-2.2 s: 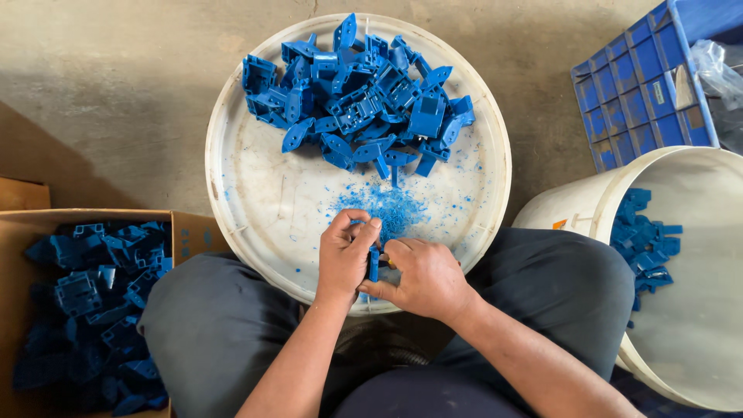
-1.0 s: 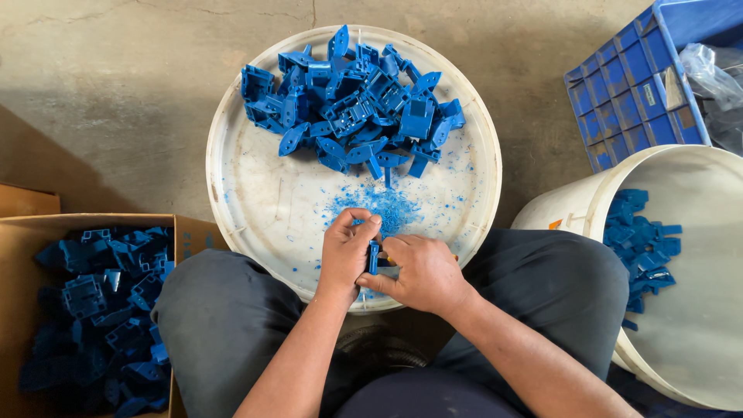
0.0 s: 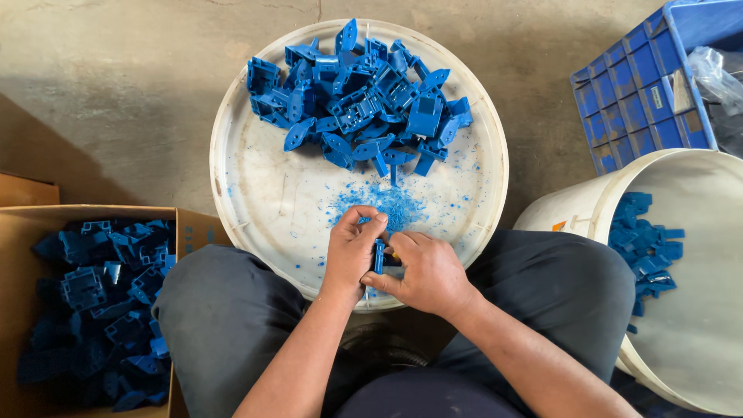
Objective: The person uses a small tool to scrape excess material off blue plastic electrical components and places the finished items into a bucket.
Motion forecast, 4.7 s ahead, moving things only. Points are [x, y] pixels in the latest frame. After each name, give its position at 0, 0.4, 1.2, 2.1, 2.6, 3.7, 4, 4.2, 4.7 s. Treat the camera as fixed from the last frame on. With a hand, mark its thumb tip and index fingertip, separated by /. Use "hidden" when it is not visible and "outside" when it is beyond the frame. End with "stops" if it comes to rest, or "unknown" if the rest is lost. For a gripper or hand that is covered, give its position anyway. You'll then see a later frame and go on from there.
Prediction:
blue plastic electrical component: [378, 257] [375, 253] [375, 253] [380, 242] [373, 242] [376, 247] stops
small yellow-handled scraping tool: [391, 252] [393, 266] [390, 265] [408, 237] [401, 232] [399, 238] [397, 242] stops
left hand: [382, 218]/[380, 217] [379, 216]/[374, 216] [377, 214]/[372, 215] [365, 215]/[377, 227] [357, 214]/[373, 219] [363, 215]/[372, 236] [365, 214]/[371, 238] stops
right hand: [365, 283]/[390, 249] [365, 279]/[397, 269] [364, 280]/[398, 269] [386, 243]/[407, 249] [371, 265]/[401, 232] [367, 283]/[399, 239] [366, 279]/[399, 244] [364, 277]/[402, 252] [369, 274]/[405, 251]

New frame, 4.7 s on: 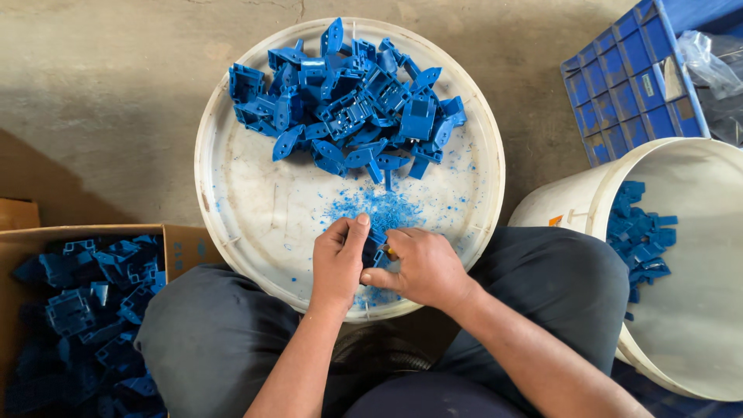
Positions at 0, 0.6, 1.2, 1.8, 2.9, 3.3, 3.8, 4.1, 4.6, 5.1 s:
blue plastic electrical component: [373, 248] [363, 228] [365, 227] [356, 249] [361, 253] [362, 255] [362, 251] [357, 247] [365, 255] [366, 260]
small yellow-handled scraping tool: [391, 252] [392, 241] [390, 246] hidden [404, 253] [404, 251] [385, 244] [392, 222] [391, 246] [387, 254]
left hand: [360, 215]/[364, 242] [358, 232]/[356, 232] [364, 240]/[359, 237] [353, 221]/[352, 227] [351, 220]/[346, 221] [351, 221]/[347, 227] [348, 218]/[342, 226] [335, 215]/[356, 230] [360, 221]/[358, 243] [363, 224]/[362, 247]
right hand: [363, 281]/[398, 255] [365, 260]/[392, 248] [365, 258]/[398, 256] [376, 264]/[388, 266] [374, 270]/[374, 260] [372, 269]/[369, 254] [382, 250]/[378, 244] [402, 230]/[391, 216] [366, 285]/[386, 243] [363, 302]/[388, 255]

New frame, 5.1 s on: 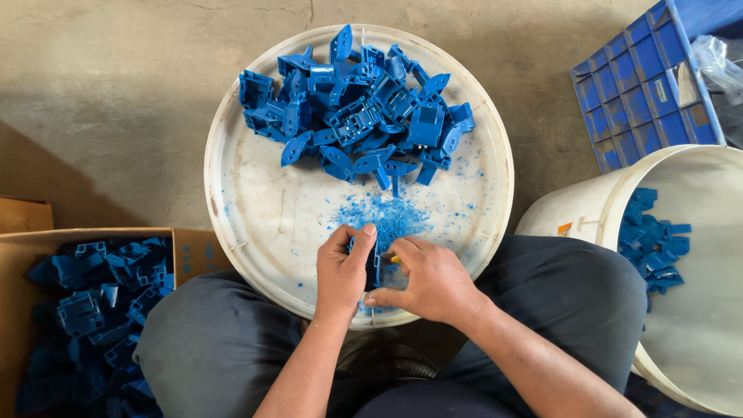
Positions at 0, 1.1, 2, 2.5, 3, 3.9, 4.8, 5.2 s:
left hand: [370, 228]/[368, 251] [373, 228]/[369, 252] [368, 225]/[367, 247] [363, 222]/[363, 248] [365, 222]/[363, 248] [335, 218]/[348, 238] [342, 218]/[353, 241] [345, 218]/[355, 243]
right hand: [368, 308]/[395, 260] [366, 306]/[393, 258] [364, 296]/[397, 275] [367, 295]/[393, 273] [364, 297]/[395, 273] [369, 282]/[394, 263] stops

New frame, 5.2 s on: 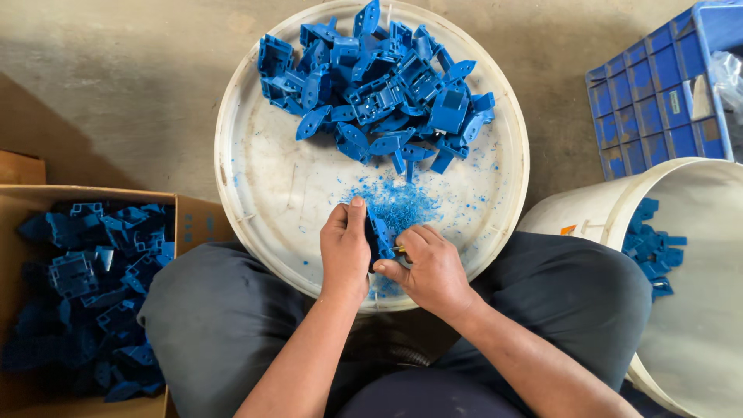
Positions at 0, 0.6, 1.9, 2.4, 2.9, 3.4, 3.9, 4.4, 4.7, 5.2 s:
left hand: [354, 199]/[363, 225] [355, 199]/[362, 228] [351, 202]/[361, 223] [347, 202]/[354, 228] [363, 200]/[363, 218] [350, 196]/[356, 226] [358, 197]/[370, 217] [357, 199]/[370, 219] [360, 203]/[366, 210] [368, 207]/[376, 205]
right hand: [373, 269]/[402, 251] [371, 270]/[399, 249] [377, 257]/[401, 265] [382, 267]/[404, 259] [380, 262]/[399, 237] [382, 270]/[406, 240] [379, 273]/[414, 260] [380, 272]/[412, 267] [382, 263]/[404, 257] [382, 263]/[403, 248]

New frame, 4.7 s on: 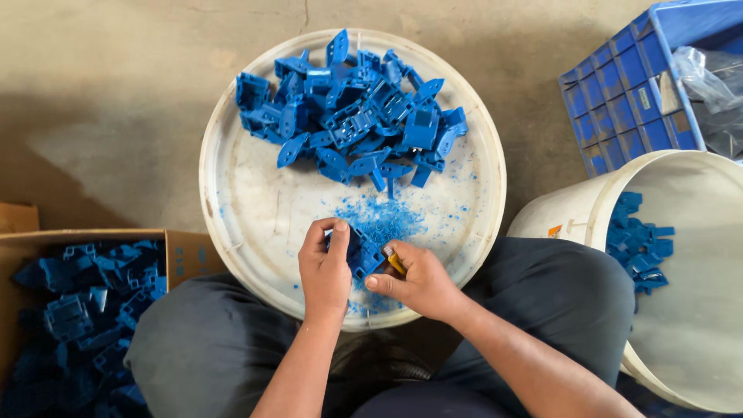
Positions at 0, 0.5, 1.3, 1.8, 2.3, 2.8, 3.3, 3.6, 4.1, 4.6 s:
blue plastic electrical component: [361, 252] [366, 254] [370, 271] [359, 263] [363, 259] [367, 263] [369, 272] stops
left hand: [341, 225]/[348, 231] [348, 229]/[357, 225] [361, 230]/[370, 244] [351, 225]/[359, 243] [339, 220]/[346, 239] [358, 230]/[358, 228] [359, 239]/[361, 236] stops
right hand: [367, 282]/[389, 274] [366, 283]/[386, 265] [381, 252]/[395, 250] [375, 274]/[387, 271] [375, 268]/[389, 263] [378, 268]/[388, 254] [368, 314]/[387, 260] [368, 314]/[388, 262] [368, 315]/[395, 267] [364, 310]/[396, 275]

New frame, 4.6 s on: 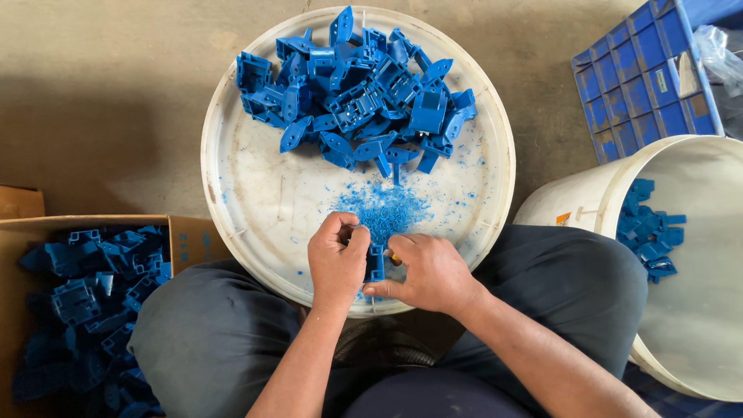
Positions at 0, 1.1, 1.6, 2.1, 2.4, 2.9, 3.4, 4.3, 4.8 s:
right hand: [367, 298]/[399, 263] [395, 258]/[389, 257] [372, 314]/[396, 260] stops

